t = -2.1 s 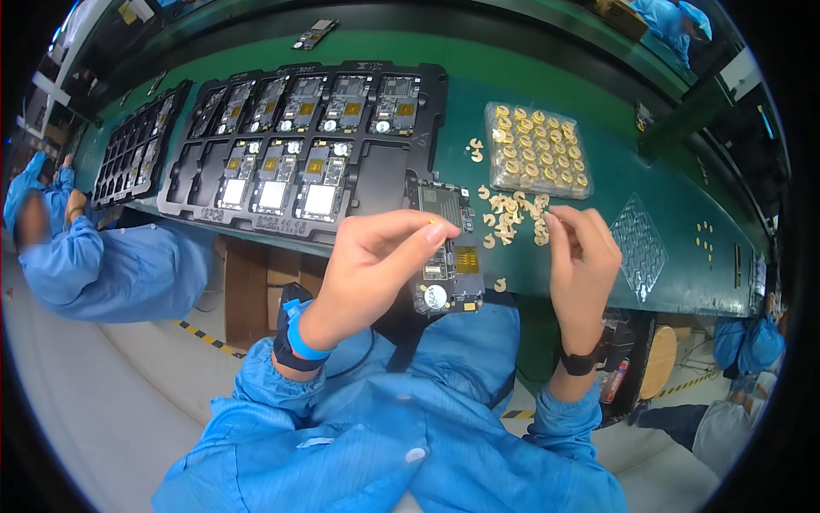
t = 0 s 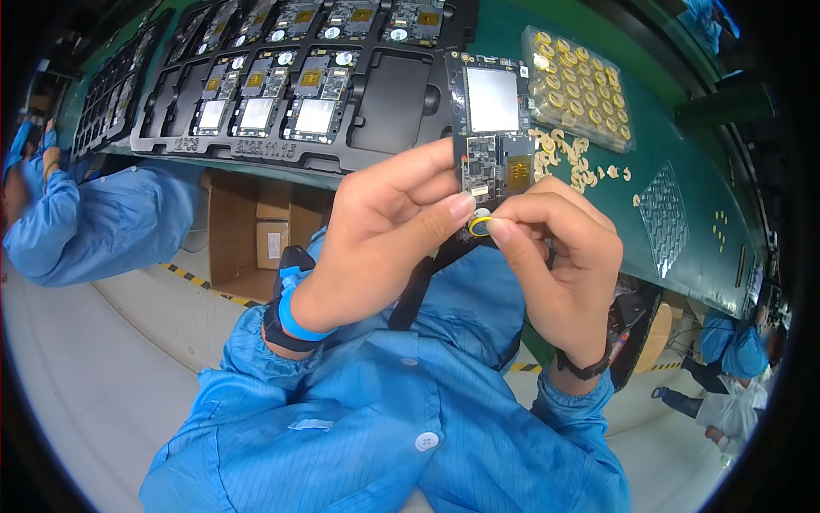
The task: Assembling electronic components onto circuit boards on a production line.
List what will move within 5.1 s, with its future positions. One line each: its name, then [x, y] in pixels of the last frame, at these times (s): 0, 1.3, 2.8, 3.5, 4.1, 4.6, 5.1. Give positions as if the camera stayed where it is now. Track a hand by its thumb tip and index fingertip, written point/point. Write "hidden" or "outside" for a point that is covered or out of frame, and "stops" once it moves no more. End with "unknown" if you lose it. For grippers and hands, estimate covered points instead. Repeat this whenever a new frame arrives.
black circuit board with metal shield: [492, 139] [488, 145] [636, 13] stops
black circuit board with metal shield: hidden hidden outside outside [518, 99] [511, 121] [510, 126]
yellow-rimmed coin cell: [480, 226] [477, 224] [636, 21] stops
yellow-rimmed coin cell: hidden hidden hidden [582, 68] [508, 178] [499, 200] [502, 195]
left hand: [468, 206]/[487, 135] [463, 234]/[478, 135] outside outside [493, 189]/[507, 158] [480, 202]/[494, 183] [487, 201]/[501, 168]
right hand: [498, 226]/[502, 220] [520, 236]/[500, 206] [576, 69]/[576, 63] [588, 75]/[584, 70] [519, 194]/[527, 173] [518, 219]/[520, 202] [510, 210]/[519, 198]

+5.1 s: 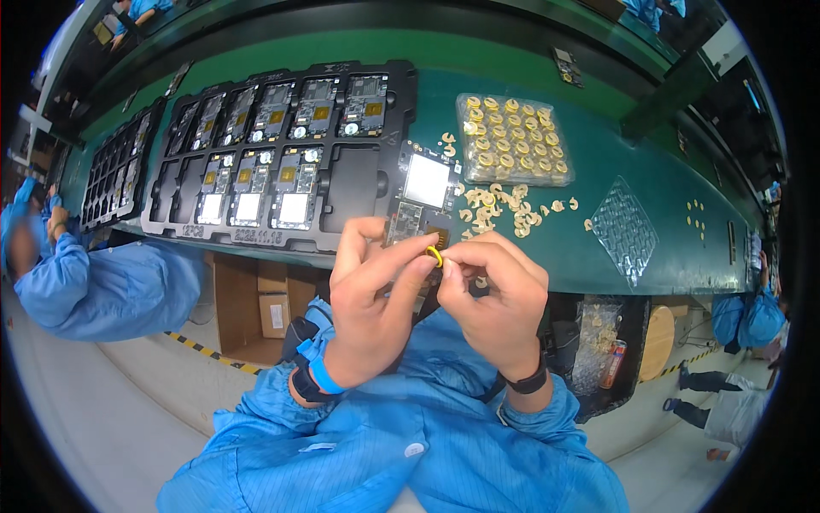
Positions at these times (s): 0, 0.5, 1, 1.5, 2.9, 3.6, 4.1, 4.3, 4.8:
black circuit board with metal shield: [422, 205] [438, 215] [424, 205] [443, 205] [445, 210] [436, 205] stops
yellow-rimmed coin cell: [434, 255] [427, 254] [435, 254] [447, 254] [442, 257] [427, 262] [425, 260] [423, 259] [418, 259]
left hand: [425, 262]/[431, 234] [434, 268]/[442, 242] [437, 272]/[432, 236] [443, 262]/[445, 237] [436, 273]/[440, 215] [422, 269]/[432, 212] [420, 262]/[429, 212] [420, 263]/[430, 212] [413, 257]/[425, 210]
right hand: [444, 266]/[447, 255] [446, 261]/[450, 250] [522, 215]/[525, 216] [463, 249]/[466, 240] [449, 262]/[453, 253] [441, 266]/[443, 258] [434, 267]/[440, 262] [434, 267]/[440, 262] [426, 271]/[436, 257]

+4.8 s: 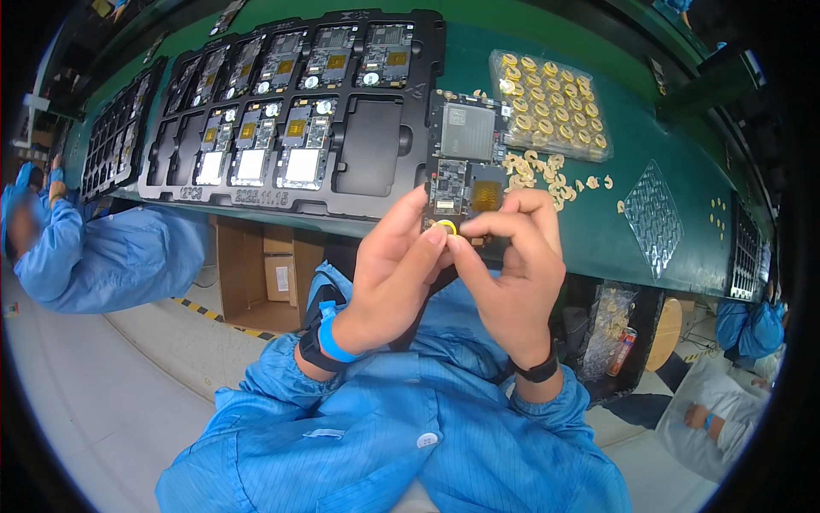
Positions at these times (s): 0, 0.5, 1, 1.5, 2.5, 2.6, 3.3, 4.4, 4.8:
black circuit board with metal shield: [466, 164] [476, 170] [469, 167] [484, 185] outside outside [563, 19] [641, 38] [641, 38]
yellow-rimmed coin cell: [445, 230] [446, 234] [440, 228] [448, 240] [559, 13] [553, 13] [559, 33] [648, 53] [648, 53]
left hand: [440, 228]/[455, 174] [432, 233]/[450, 186] [435, 226]/[446, 172] [460, 236]/[459, 175] [307, 382]/[304, 383] [306, 380]/[303, 381] [352, 212]/[352, 212] [303, 351]/[306, 359] [447, 214]/[449, 212]
right hand: [453, 243]/[466, 228] [454, 252]/[461, 222] [452, 250]/[454, 215] [492, 234]/[523, 189] [570, 26]/[573, 8] [563, 24]/[566, 7] [555, 29]/[567, 21] [578, 103]/[576, 87] [583, 101]/[578, 95]

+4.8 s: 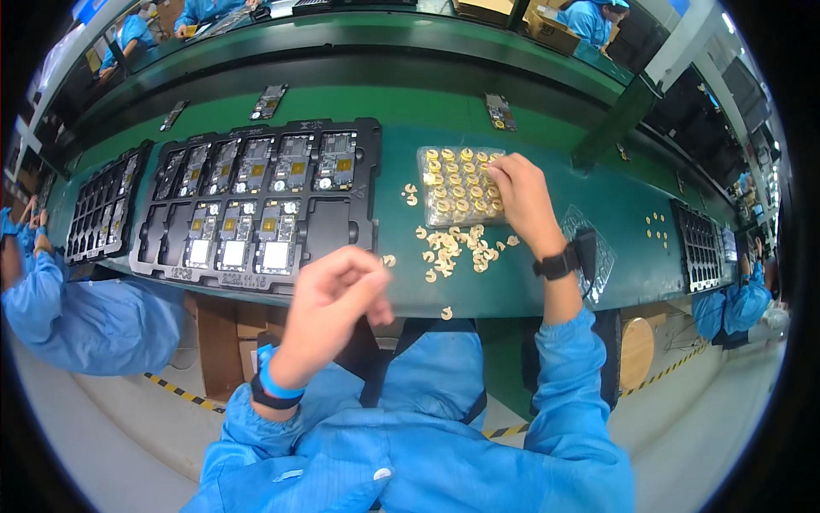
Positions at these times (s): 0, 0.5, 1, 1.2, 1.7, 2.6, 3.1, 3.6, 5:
black circuit board with metal shield: [268, 101] [268, 101] [268, 101] [268, 101] [268, 101] [268, 101] [268, 101] [268, 101] [372, 225]
yellow-rimmed coin cell: [492, 167] [435, 281] [440, 291] [444, 287] [431, 287] [421, 280] [411, 265] [446, 225] [489, 263]
left hand: [382, 280]/[385, 280] [427, 284]/[431, 274] [430, 291]/[434, 283] [440, 297]/[443, 282] [432, 303]/[438, 279] [412, 286]/[425, 261] [396, 277]/[414, 248] [325, 148]/[331, 123] [330, 258]/[346, 235]
right hand: [494, 173]/[491, 169] [450, 288]/[441, 280] [448, 298]/[443, 294] [447, 296]/[445, 292] [457, 283]/[459, 276] [426, 275]/[423, 267] [414, 265]/[414, 259] [453, 235]/[454, 233] [486, 270]/[484, 266]

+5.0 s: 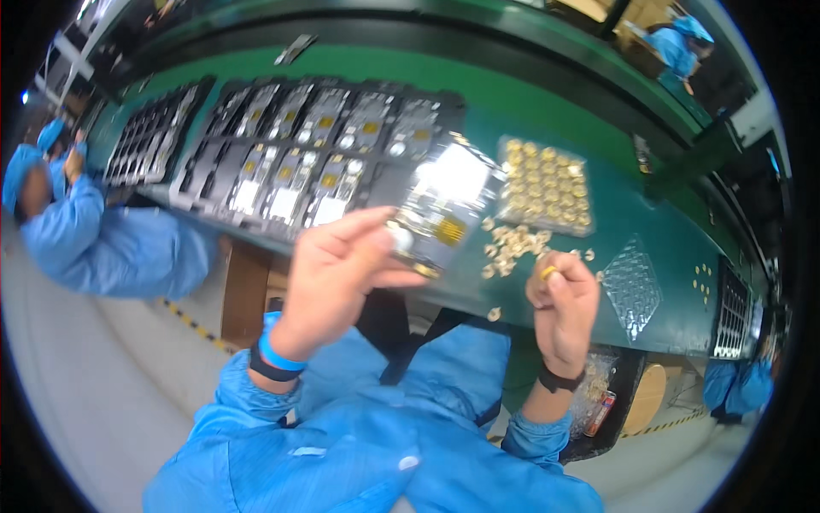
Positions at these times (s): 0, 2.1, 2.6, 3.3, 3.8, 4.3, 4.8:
black circuit board with metal shield: [443, 205] [414, 256] [507, 250] [570, 103] [612, 106] stops
black circuit board with metal shield: [295, 49] [295, 49] [295, 49] [295, 49] [350, 43] [391, 34] [391, 34]
yellow-rimmed coin cell: [548, 272] [409, 289] [455, 281] [563, 112] [611, 115] stops
yellow-rimmed coin cell: hidden hidden hidden hidden [562, 166] [536, 185] [487, 219]
left hand: [383, 230]/[404, 207] [415, 298]/[428, 263] [435, 282]/[441, 261] [197, 212]/[226, 159] [347, 51]/[343, 43] [518, 196]/[531, 170] [480, 219]/[495, 200]
right hand: [541, 277]/[539, 273] [435, 296]/[445, 285] [472, 280]/[484, 255] [572, 113]/[579, 113] [567, 172]/[566, 162] [546, 182]/[544, 178] [502, 227]/[495, 211]

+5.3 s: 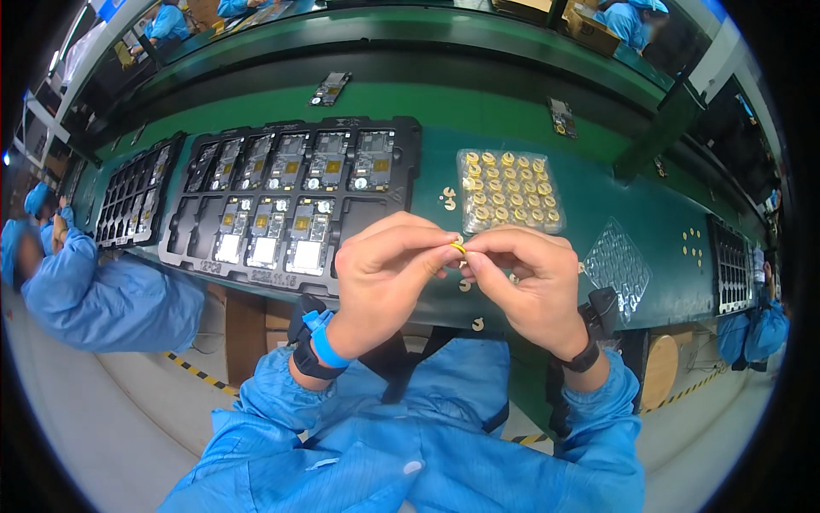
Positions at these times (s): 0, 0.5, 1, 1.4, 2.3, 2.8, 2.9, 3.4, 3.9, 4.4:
black circuit board with metal shield: [331, 88] [331, 88] [331, 88] [331, 88] [375, 86] [383, 47] [388, 61] [442, 268] [409, 295] [403, 291]
yellow-rimmed coin cell: [459, 249] [467, 250] [460, 264] [471, 252] [499, 272] [496, 272] [497, 274] [492, 320] [421, 321] [420, 322]
left hand: [448, 250]/[455, 238] [462, 261]/[474, 235] [447, 275]/[462, 235] [440, 262]/[476, 230] [359, 105]/[338, 98] [351, 65]/[353, 64] [336, 72]/[346, 72] [405, 282]/[423, 266] [404, 312]/[427, 294] [403, 311]/[426, 293]
right hand: [475, 261]/[468, 247] [475, 261]/[481, 254] [526, 270]/[533, 270] [470, 255]/[469, 262] [501, 279]/[508, 278] [499, 282]/[506, 279] [502, 281]/[507, 279] [501, 323]/[504, 318] [436, 325]/[440, 316] [435, 325]/[439, 314]

